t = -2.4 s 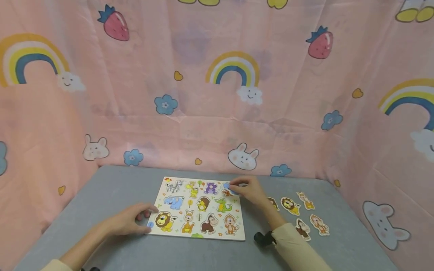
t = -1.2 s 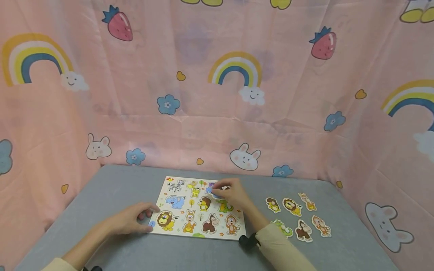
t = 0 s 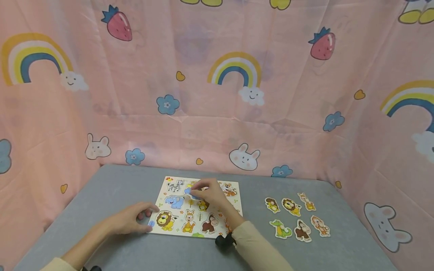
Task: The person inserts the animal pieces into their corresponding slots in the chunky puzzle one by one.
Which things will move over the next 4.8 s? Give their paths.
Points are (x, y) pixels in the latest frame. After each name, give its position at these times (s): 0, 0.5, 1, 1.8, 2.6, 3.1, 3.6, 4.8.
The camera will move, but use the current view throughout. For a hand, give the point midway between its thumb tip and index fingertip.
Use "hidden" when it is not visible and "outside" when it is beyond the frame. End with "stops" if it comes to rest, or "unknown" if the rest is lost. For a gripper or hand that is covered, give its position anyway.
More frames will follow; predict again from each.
blue elephant puzzle piece: (191, 193) (179, 195) (174, 199) stops
right hand: (197, 190) (184, 192) (180, 195) (178, 198) stops

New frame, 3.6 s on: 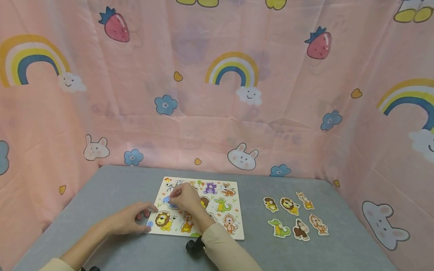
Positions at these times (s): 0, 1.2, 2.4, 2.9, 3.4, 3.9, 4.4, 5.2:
right hand: (177, 199) (178, 199) (182, 194) (200, 190) (214, 187) (230, 185) (246, 186) (270, 191)

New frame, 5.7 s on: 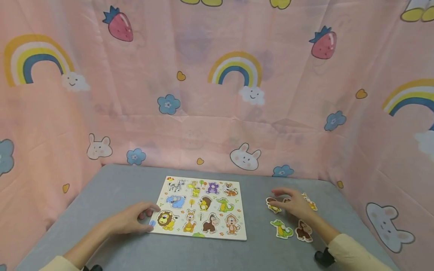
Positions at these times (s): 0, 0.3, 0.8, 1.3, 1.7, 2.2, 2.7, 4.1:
brown hedgehog puzzle piece: (273, 205) (273, 205) (273, 204) (273, 204) (273, 203) (266, 198) (259, 197) (237, 193)
right hand: (277, 196) (276, 198) (275, 200) (276, 201) (276, 199) (269, 194) (262, 193) (241, 189)

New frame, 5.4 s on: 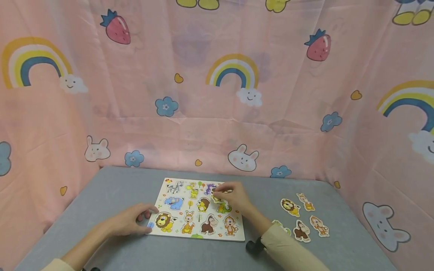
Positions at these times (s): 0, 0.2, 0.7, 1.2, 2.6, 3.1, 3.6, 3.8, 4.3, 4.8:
brown hedgehog puzzle piece: (216, 196) (213, 197) (205, 202) stops
right hand: (220, 192) (216, 193) (209, 197) (207, 198) (207, 202) (208, 202) (208, 202) (207, 201) (208, 201) (215, 197)

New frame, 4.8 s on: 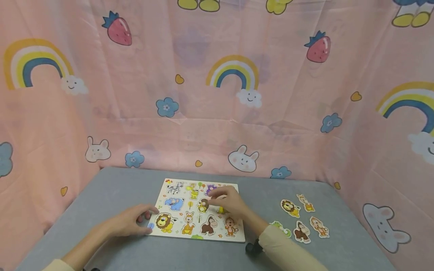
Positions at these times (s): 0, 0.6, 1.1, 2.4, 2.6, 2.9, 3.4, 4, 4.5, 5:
green crocodile puzzle piece: (282, 229) (282, 229) (282, 229) (282, 229) (282, 229) (282, 229) (282, 229) (279, 230) (276, 225) (267, 220)
right hand: (215, 198) (238, 191) (253, 191) (281, 217) (282, 220) (284, 223) (283, 227) (282, 227) (279, 221) (271, 217)

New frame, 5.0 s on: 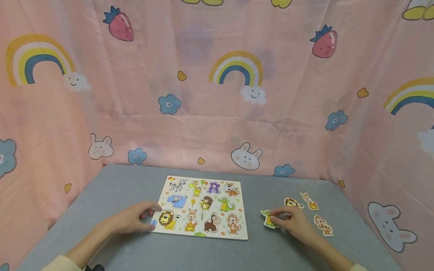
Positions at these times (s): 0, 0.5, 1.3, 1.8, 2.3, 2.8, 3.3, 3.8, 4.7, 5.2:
green crocodile puzzle piece: (271, 219) (264, 214) (248, 204) (240, 202) (234, 200) (229, 200) (226, 203) stops
right hand: (274, 215) (268, 210) (252, 203) (244, 200) (239, 198) (233, 197) (231, 200) stops

